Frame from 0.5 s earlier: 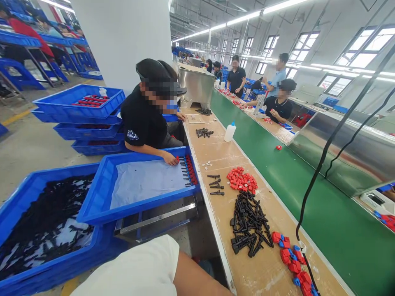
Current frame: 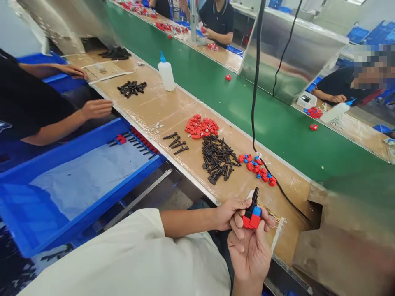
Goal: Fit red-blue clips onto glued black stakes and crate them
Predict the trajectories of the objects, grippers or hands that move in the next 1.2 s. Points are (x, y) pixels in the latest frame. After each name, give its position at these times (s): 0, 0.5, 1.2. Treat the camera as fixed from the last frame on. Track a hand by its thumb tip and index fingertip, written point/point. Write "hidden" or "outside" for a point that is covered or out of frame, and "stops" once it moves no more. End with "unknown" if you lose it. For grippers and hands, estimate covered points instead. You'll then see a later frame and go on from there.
right hand: (259, 219)/(256, 211) (257, 216)/(256, 212) (241, 217)/(256, 213)

